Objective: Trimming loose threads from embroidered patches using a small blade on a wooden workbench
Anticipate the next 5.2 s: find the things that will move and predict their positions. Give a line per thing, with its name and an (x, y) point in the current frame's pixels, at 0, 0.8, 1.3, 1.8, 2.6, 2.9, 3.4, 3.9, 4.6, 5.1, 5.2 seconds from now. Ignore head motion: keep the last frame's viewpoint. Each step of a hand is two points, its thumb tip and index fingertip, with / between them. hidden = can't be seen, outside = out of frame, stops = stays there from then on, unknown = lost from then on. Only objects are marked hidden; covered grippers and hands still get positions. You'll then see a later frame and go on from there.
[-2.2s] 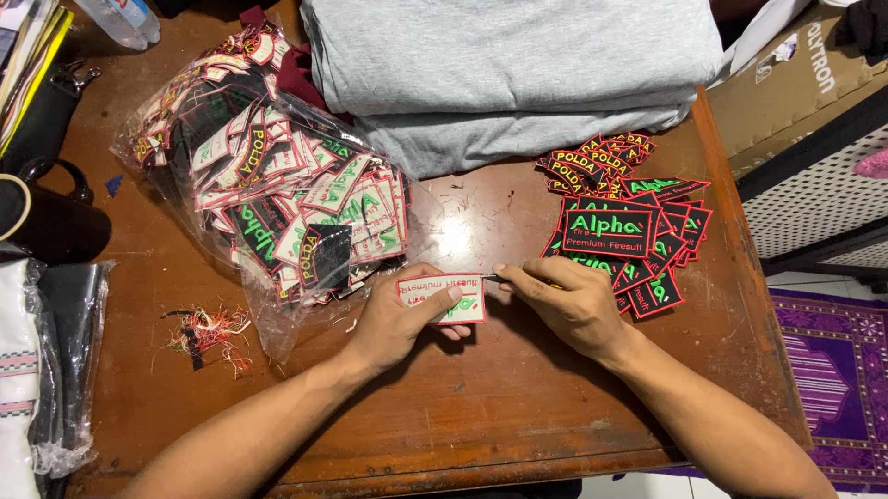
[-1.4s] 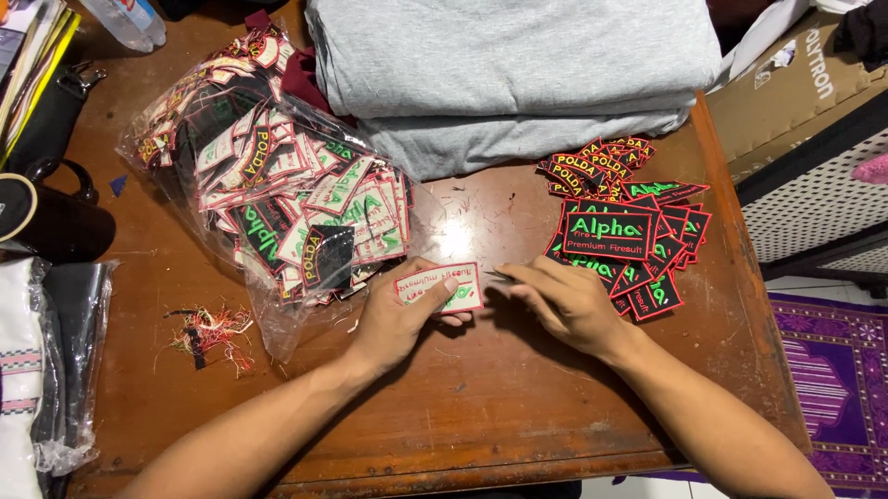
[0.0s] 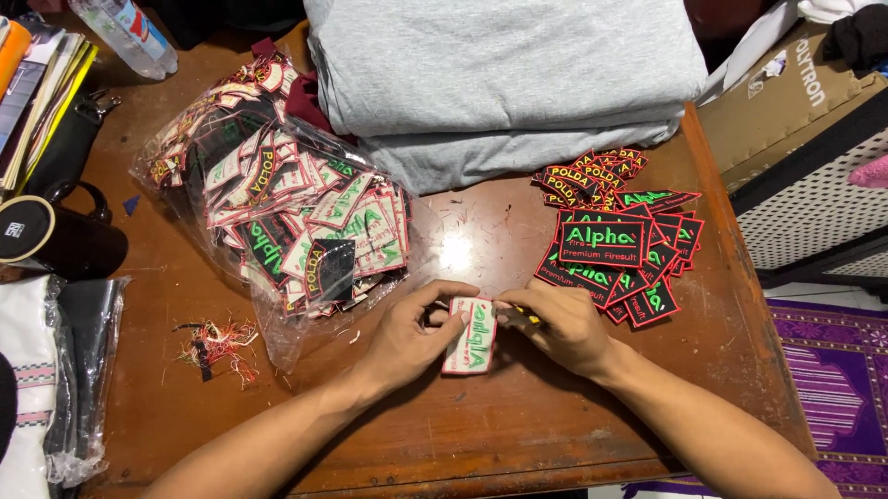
white-backed Alpha patch with red border: (469, 335) (482, 366) (500, 343) (495, 345) (484, 356) (482, 355) (481, 355) (478, 354) (471, 320) stops
yellow-handled thread snips: (527, 313) (512, 347) (524, 296) (520, 293) (510, 299) (509, 297) (507, 328) (521, 325) (514, 286) stops
left hand: (465, 317)/(475, 289) (477, 328)/(476, 320) (468, 319)/(471, 311) (466, 316)/(468, 310) (465, 320)/(469, 317) (465, 315)/(468, 314) (442, 290)/(444, 289) (477, 327)/(475, 305) (457, 304)/(462, 300) (456, 304)/(465, 293) (462, 303)/(467, 290)
right hand: (504, 313)/(497, 301) (488, 334)/(484, 325) (513, 306)/(501, 280) (516, 305)/(508, 294) (513, 307)/(496, 303) (508, 305)/(496, 297) (485, 338)/(510, 323) (488, 327)/(492, 326) (503, 304)/(490, 277) stops

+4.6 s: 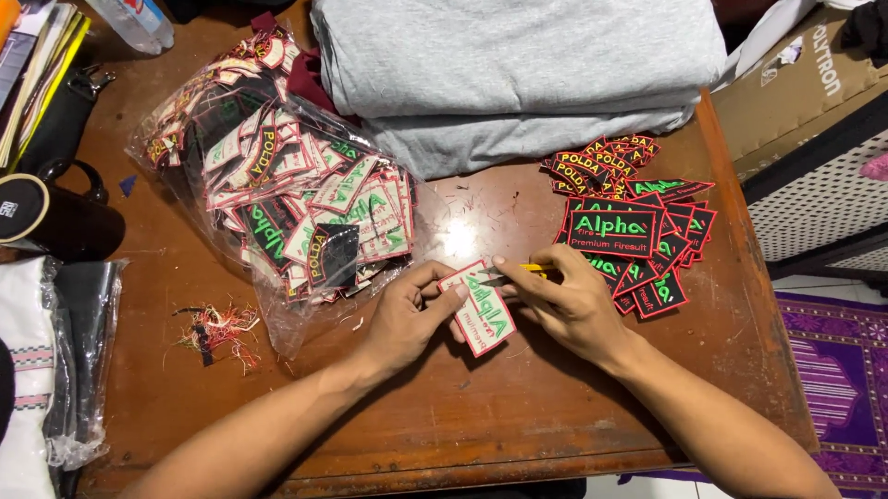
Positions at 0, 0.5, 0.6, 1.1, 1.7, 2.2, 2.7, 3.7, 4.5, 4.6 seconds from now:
white-backed Alpha patch with red border: (477, 308) (477, 311) (482, 311) (482, 313) (480, 312) (488, 306) (488, 309) (487, 272) (509, 283) (507, 282)
yellow-handled thread snips: (522, 273) (521, 275) (520, 275) (524, 271) (519, 276) (523, 296) (519, 317) (535, 312) (513, 336) (516, 330)
left hand: (464, 291)/(468, 287) (463, 291)/(472, 280) (469, 290)/(474, 277) (467, 293)/(477, 288) (465, 290)/(473, 288) (479, 301)/(483, 292) (489, 324)/(489, 313) (473, 290)/(466, 262) (491, 320)/(504, 285) (487, 319)/(495, 282)
right hand: (510, 292)/(498, 264) (512, 291)/(499, 269) (511, 291)/(498, 267) (512, 287)/(500, 261) (513, 299)/(498, 269) (503, 303)/(495, 288) (494, 319)/(493, 304) (504, 289)/(496, 279) (497, 305)/(492, 297) (500, 300)/(499, 293)

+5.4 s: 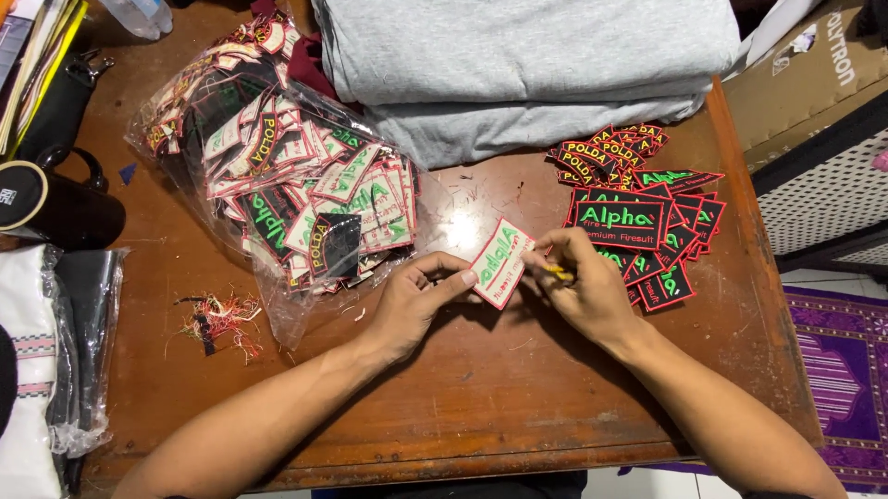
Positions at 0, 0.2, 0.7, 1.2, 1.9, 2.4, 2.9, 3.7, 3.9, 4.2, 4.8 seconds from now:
yellow-handled thread snips: (554, 270) (557, 252) (538, 258) (532, 263) (526, 266) (530, 264) (527, 267) (525, 273) (524, 275) (525, 269) (525, 265)
left hand: (474, 276)/(475, 275) (469, 274)/(472, 271) (474, 277)/(476, 270) (477, 279)/(482, 271) (478, 286)/(475, 277) (476, 285)/(470, 277) (479, 293)/(471, 284) (473, 296)/(474, 281) (471, 290)/(474, 281) (465, 282)/(467, 280) (465, 277)/(468, 272)
right hand: (531, 264)/(540, 244) (556, 259)/(548, 225) (527, 274)/(508, 253) (524, 276)/(508, 263) (512, 280)/(503, 263) (518, 274)/(511, 255) (515, 280)/(503, 259) (525, 281)/(507, 270) (522, 279)/(502, 270) (524, 276)/(506, 265) (520, 275)/(508, 262)

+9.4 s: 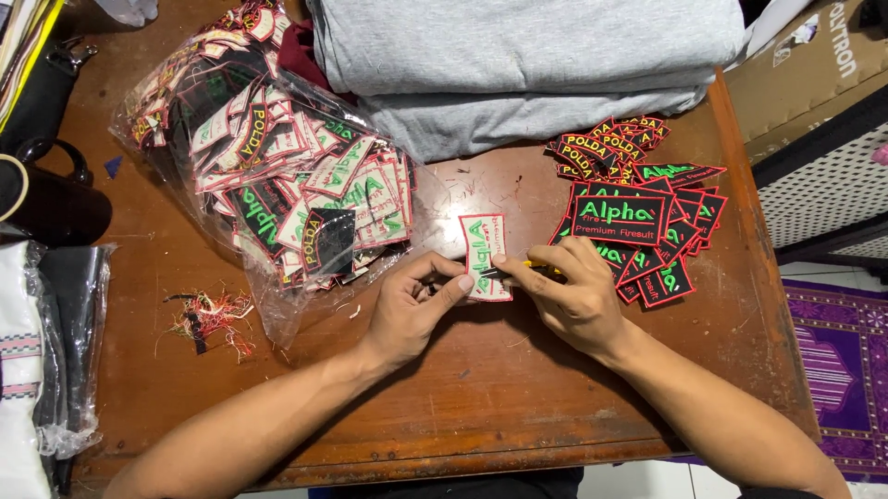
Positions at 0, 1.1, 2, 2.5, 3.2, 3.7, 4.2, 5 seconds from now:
white-backed Alpha patch with red border: (486, 258) (486, 256) (485, 254) (486, 257) (485, 257) (482, 251) (477, 254) (466, 277)
yellow-handled thread snips: (520, 266) (518, 275) (518, 271) (518, 271) (517, 273) (506, 290) (509, 292) (528, 262)
left hand: (464, 280)/(465, 272) (463, 275)/(464, 270) (460, 274)/(463, 268) (463, 277)/(463, 269) (464, 276)/(467, 270) (461, 273)/(466, 268) (449, 274)/(446, 274) (469, 279)/(463, 256)
right hand: (512, 274)/(501, 263) (513, 282)/(496, 275) (524, 277)/(498, 266) (522, 277)/(497, 267) (524, 280)/(495, 269) (507, 310)/(484, 293) (521, 319)/(491, 295) (522, 271)/(509, 255)

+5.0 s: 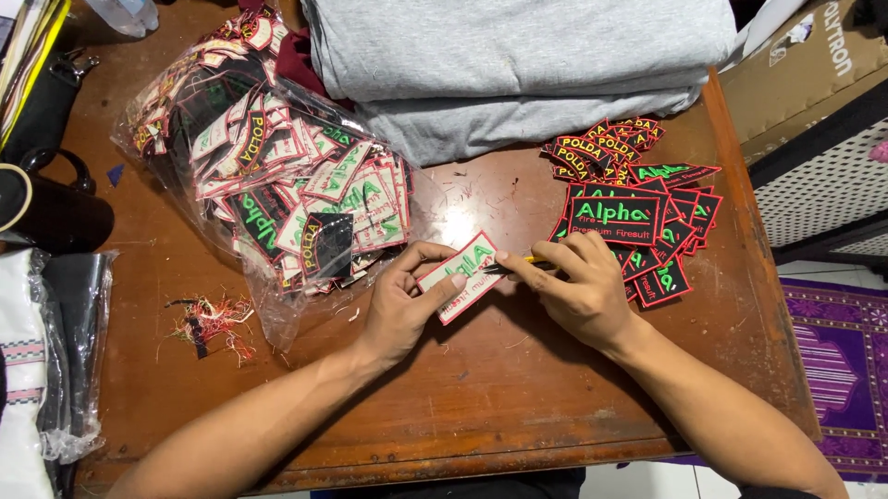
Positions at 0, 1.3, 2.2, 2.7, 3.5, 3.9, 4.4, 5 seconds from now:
left hand: (465, 280)/(459, 257) (478, 294)/(485, 262) (472, 285)/(473, 267) (477, 292)/(476, 278) (481, 288)/(480, 274) (479, 289)/(477, 273) stops

